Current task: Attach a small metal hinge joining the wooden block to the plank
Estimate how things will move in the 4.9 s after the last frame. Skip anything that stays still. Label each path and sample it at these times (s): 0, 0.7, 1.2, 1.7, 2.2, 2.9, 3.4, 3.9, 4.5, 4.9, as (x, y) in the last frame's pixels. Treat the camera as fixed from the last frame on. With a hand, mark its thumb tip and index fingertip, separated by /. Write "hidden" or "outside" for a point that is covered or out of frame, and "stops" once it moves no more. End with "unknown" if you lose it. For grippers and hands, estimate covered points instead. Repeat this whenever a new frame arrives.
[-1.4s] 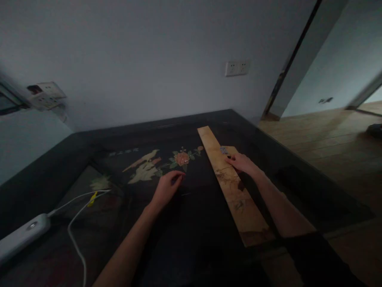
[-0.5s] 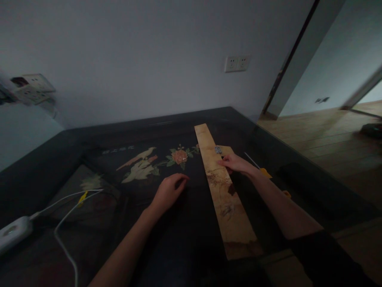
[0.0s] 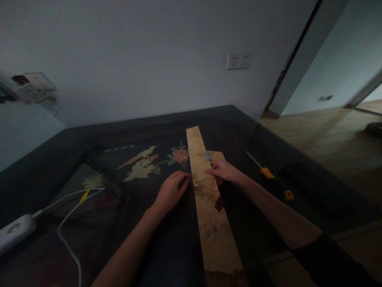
long wooden plank: (207, 198) (194, 212) stops
small wooden block: (218, 158) (207, 167) (205, 171) (204, 173) (203, 173) (204, 173) (203, 174) (204, 174) (204, 175) hidden
small metal hinge: (208, 156) (196, 168) stops
left hand: (188, 181)/(192, 179) (188, 180)/(192, 171) (189, 181)/(192, 173) (204, 194)/(204, 182) (204, 193)/(203, 184) (203, 193)/(203, 184) (203, 193)/(203, 183) (203, 192)/(203, 183) (186, 174)/(188, 170) (190, 177)/(191, 170)
right hand: (203, 171)/(212, 176) (193, 187)/(203, 190) (199, 167)/(204, 172) (198, 164)/(198, 165) (197, 164)/(197, 165) (197, 163)/(198, 162) (196, 164)/(197, 162) (198, 162)/(198, 161) (193, 160)/(194, 161) (189, 169)/(187, 170)

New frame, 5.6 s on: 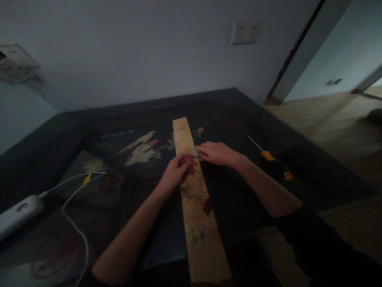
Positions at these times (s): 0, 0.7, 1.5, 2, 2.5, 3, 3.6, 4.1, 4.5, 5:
right hand: (198, 155)/(199, 155) (198, 157)/(200, 155) (200, 154)/(199, 154) (200, 153)/(200, 153) (198, 152)/(200, 152) (194, 149)/(196, 152) (188, 155)/(192, 157) (195, 156)/(195, 155) stops

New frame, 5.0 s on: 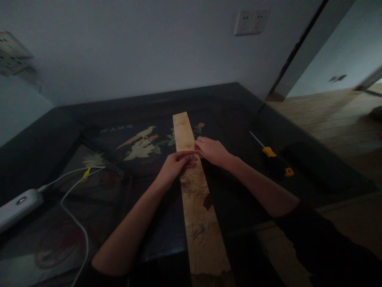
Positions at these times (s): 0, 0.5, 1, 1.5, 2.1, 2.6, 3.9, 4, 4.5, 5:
left hand: (192, 157)/(195, 153) (192, 157)/(195, 152) (192, 160)/(194, 156) (194, 164)/(200, 164) (194, 165)/(200, 164) (195, 164)/(201, 165) (191, 157)/(197, 162) (191, 157)/(197, 162) (191, 157)/(197, 163) (191, 157)/(197, 159)
right hand: (195, 150)/(196, 151) (195, 150)/(195, 150) (193, 143)/(193, 142) (194, 145)/(194, 145) (193, 146)/(193, 142) (192, 142)/(192, 143) (190, 143)/(194, 141) (190, 143)/(194, 140) (189, 144)/(194, 139) (190, 133)/(194, 134)

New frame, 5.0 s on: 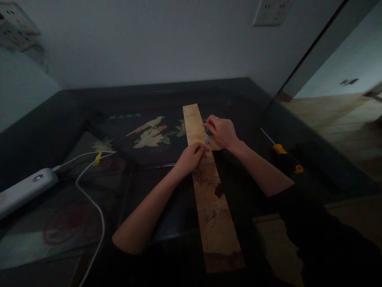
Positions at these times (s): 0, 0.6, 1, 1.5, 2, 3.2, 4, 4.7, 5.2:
left hand: (203, 148)/(209, 151) (199, 150)/(204, 143) (201, 145)/(206, 141) (199, 146)/(205, 142) (200, 148)/(205, 144) (202, 148)/(206, 144) (203, 149)/(208, 147) stops
right hand: (203, 124)/(207, 125) (190, 139)/(194, 142) (193, 137)/(196, 137) (209, 141)/(207, 141) (208, 140)/(207, 141) (211, 142)/(208, 142) (209, 144)/(208, 142) (209, 145)/(207, 143) (207, 148)/(209, 145)

